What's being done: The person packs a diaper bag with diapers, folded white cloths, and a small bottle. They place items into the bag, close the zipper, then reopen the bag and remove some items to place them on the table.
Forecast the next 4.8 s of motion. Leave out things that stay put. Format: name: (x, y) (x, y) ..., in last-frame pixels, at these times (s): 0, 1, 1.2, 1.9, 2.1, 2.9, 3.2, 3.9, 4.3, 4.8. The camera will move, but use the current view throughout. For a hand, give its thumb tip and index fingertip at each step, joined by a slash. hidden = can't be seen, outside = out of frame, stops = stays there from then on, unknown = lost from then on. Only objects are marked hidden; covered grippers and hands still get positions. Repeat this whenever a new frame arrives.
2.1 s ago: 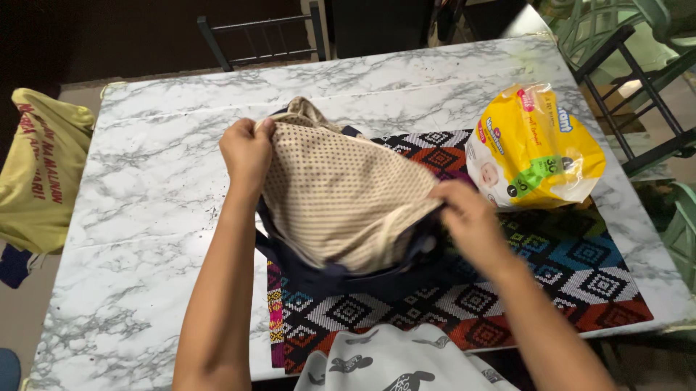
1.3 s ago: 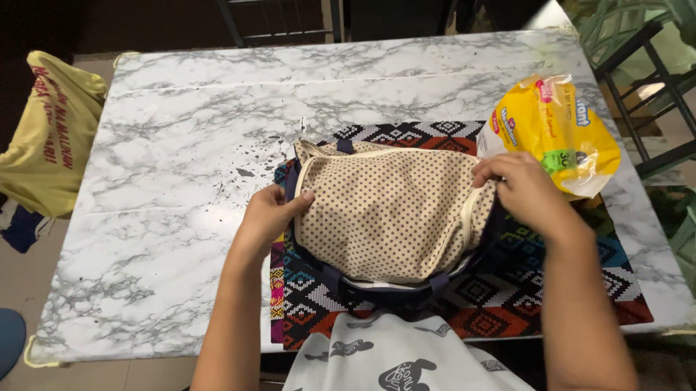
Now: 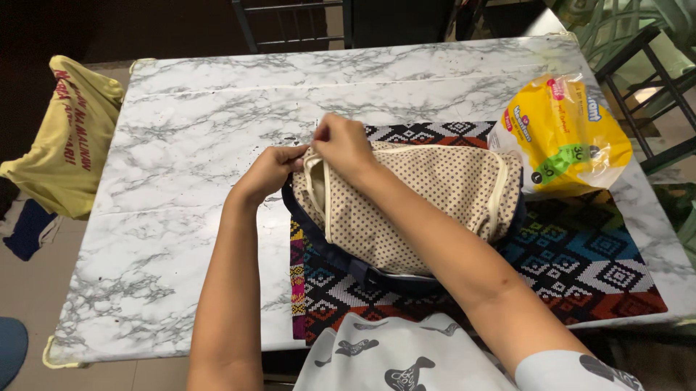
beige polka-dot diaper bag with navy trim: (402, 217) (410, 213) (409, 214) (409, 212) (409, 217) (410, 213) (407, 208) (411, 213) (412, 211) (414, 207)
left hand: (304, 162)/(313, 150) (316, 147)/(327, 140) (314, 140)/(325, 134) (312, 171)/(299, 175) (317, 167)/(329, 156) (331, 152)/(337, 142) (331, 143)/(329, 140) (328, 195)/(338, 195) (335, 181)/(336, 179) (333, 180)/(336, 178)
right hand: (315, 141)/(316, 137) (322, 163)/(324, 157) (321, 170)/(317, 169) (313, 182)/(321, 178) (329, 161)/(323, 146) (336, 153)/(335, 144) (344, 189)/(340, 188) (337, 204)/(345, 199) (345, 227)/(350, 224) (347, 248)/(345, 248)

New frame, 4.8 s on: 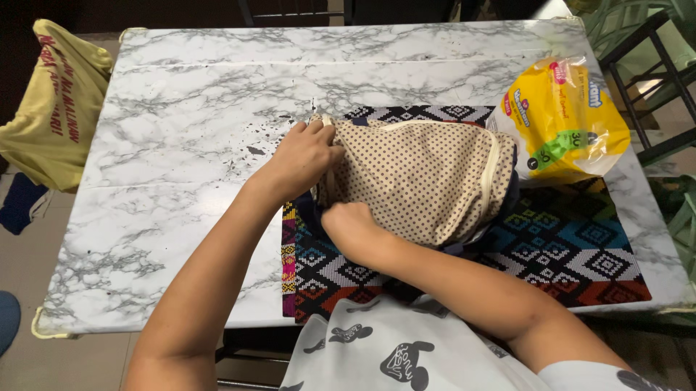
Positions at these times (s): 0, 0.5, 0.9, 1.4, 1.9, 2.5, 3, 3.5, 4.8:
beige polka-dot diaper bag with navy trim: (411, 190) (406, 192) (401, 190) (401, 184) (402, 193) (400, 197) (389, 172) (394, 157) (384, 159)
left hand: (329, 160)/(332, 159) (331, 162)/(303, 159) (306, 157)/(307, 172) (288, 175)/(289, 180) (305, 160)/(297, 187) (302, 136)/(303, 159) (361, 25)/(324, 31) (405, 31)/(398, 32) (348, 143)/(325, 135)
right hand: (342, 230)/(340, 231) (416, 185)/(426, 164) (494, 175)/(507, 175) (520, 156)/(521, 151) (510, 152)/(534, 145) (485, 134)/(485, 139) (492, 212)/(473, 213) (433, 220)/(413, 222) (416, 146)/(433, 129)

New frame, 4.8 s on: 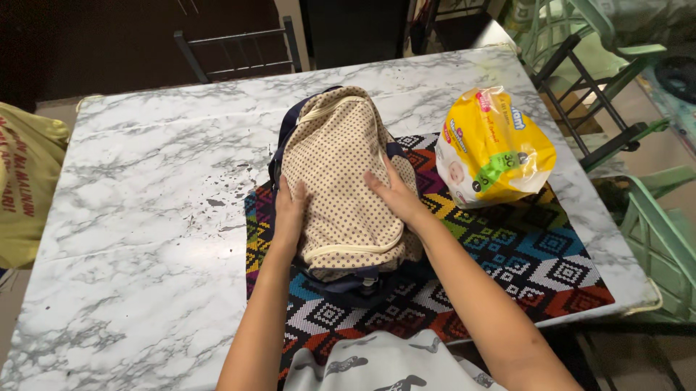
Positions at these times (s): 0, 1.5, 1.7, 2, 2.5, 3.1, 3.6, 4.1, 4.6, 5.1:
beige polka-dot diaper bag with navy trim: (343, 190) (340, 184) (340, 185) (335, 184) (336, 187) (348, 205) (360, 220) stops
left hand: (301, 181)/(281, 174) (344, 281)/(324, 243) (340, 275)/(320, 245) (335, 266)/(356, 285) (342, 251)/(349, 269) (236, 171)/(229, 191) (258, 184)/(250, 205) (254, 192)/(256, 194) (262, 199)/(265, 201) (263, 200)/(263, 204)
right hand: (366, 176)/(384, 156) (399, 243)/(399, 214) (399, 240)/(398, 216) (379, 143)/(389, 120) (348, 102)/(358, 96) (445, 158)/(459, 171) (445, 187)/(470, 180) (277, 153)/(281, 153) (270, 167)/(276, 165) (334, 150)/(325, 147)

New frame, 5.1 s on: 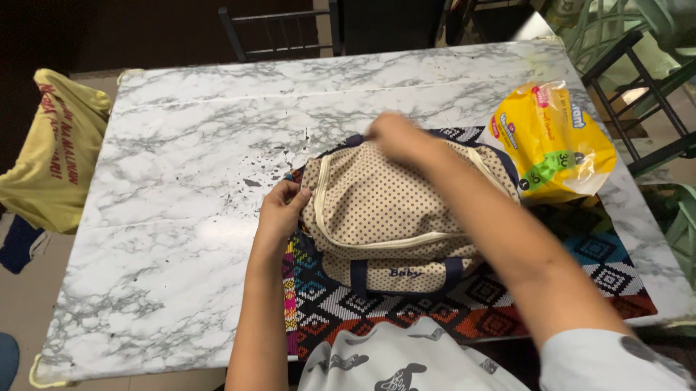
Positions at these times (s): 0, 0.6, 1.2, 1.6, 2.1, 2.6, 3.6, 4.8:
left hand: (307, 189)/(306, 193) (303, 186)/(289, 165) (463, 191)/(466, 174) (473, 223)/(472, 193) (472, 224)/(468, 195) (463, 178)/(467, 162) (493, 175)/(469, 168) (500, 189)/(480, 188)
right hand: (380, 144)/(370, 140) (463, 161)/(459, 152) (497, 176)/(491, 164) (487, 182)/(483, 177) (460, 173)/(464, 170) (484, 181)/(487, 171) (521, 228)/(529, 223) (447, 265)/(451, 259)

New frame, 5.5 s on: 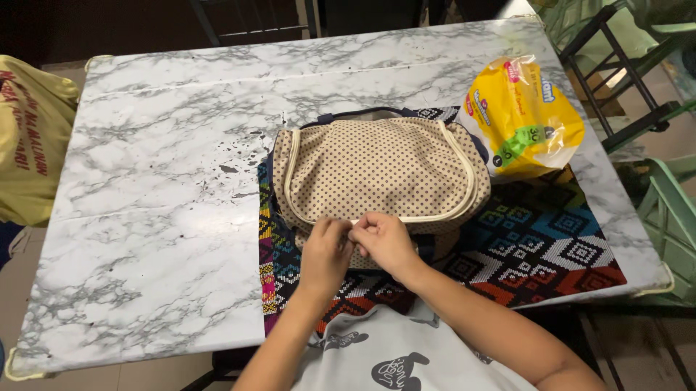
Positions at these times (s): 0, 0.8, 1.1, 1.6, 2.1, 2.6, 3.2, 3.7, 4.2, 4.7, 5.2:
beige polka-dot diaper bag with navy trim: (378, 185) (380, 185) (379, 184) (376, 180) (364, 173) (370, 171) (375, 171) (375, 179) (375, 191) (377, 184) (377, 184)
left hand: (351, 238)/(349, 224) (335, 232)/(330, 237) (304, 231)/(300, 238) (278, 171)/(275, 170) (285, 108)/(281, 104) (292, 119)/(295, 124) (291, 90)/(303, 97) (289, 89)/(298, 100) (301, 119)/(304, 127) (287, 103)/(283, 118) (353, 172)/(326, 167)
right hand: (351, 233)/(355, 237) (365, 225)/(356, 209) (373, 216)/(369, 209) (390, 189)/(388, 181) (399, 72)/(398, 66) (381, 7)/(387, 2) (427, 107)/(455, 77) (447, 42)/(433, 56) (421, 100)/(432, 117) (431, 102)/(447, 103) (406, 163)/(428, 156)

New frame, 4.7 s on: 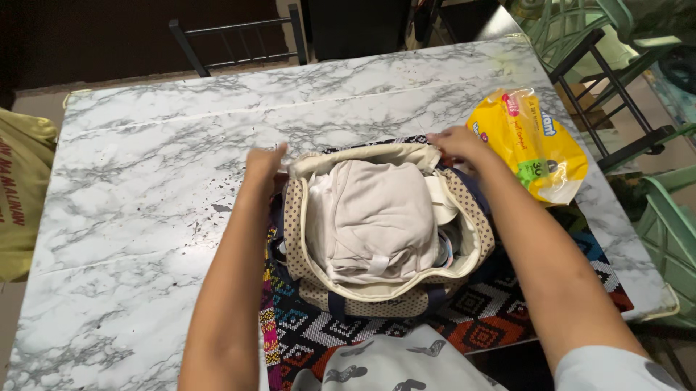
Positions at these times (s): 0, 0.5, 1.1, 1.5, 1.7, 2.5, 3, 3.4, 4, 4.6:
folded white cloth: (381, 220) (382, 220) (384, 228) (381, 245) (396, 252) (613, 299) (540, 268) (570, 274) stops
yellow diaper pack: (526, 146) (526, 146) (526, 146) (526, 146) (526, 146) (526, 146) (526, 146) (526, 146) (543, 142) (648, 132)
left hand: (285, 145)/(281, 158) (358, 219)/(330, 213) (355, 231)/(338, 227) (354, 245)/(355, 219) (359, 262)/(361, 216) (572, 291)/(557, 247) (509, 291)/(498, 247) (514, 198)/(473, 189) (519, 158)/(495, 152) (619, 151)/(611, 146)
right hand: (429, 136)/(444, 135) (412, 209)/(433, 198) (409, 220)/(414, 212) (410, 221)/(408, 213) (430, 223)/(417, 206) (606, 279)/(595, 264) (542, 265)/(541, 249) (580, 181)/(577, 177) (589, 149)/(570, 148) (694, 142)/(668, 138)

